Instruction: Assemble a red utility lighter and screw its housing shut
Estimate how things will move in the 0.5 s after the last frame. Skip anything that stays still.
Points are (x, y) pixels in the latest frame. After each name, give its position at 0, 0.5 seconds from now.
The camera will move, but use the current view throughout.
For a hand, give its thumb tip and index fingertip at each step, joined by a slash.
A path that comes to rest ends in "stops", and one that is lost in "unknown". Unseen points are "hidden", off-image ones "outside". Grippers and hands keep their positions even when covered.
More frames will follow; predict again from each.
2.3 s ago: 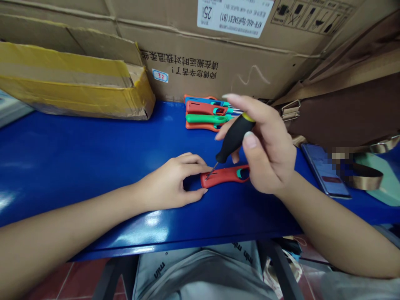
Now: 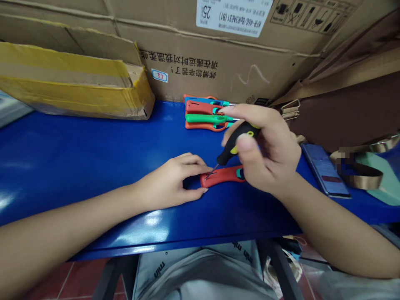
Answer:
right hand: (233, 148)/(221, 116) (244, 143)/(223, 99)

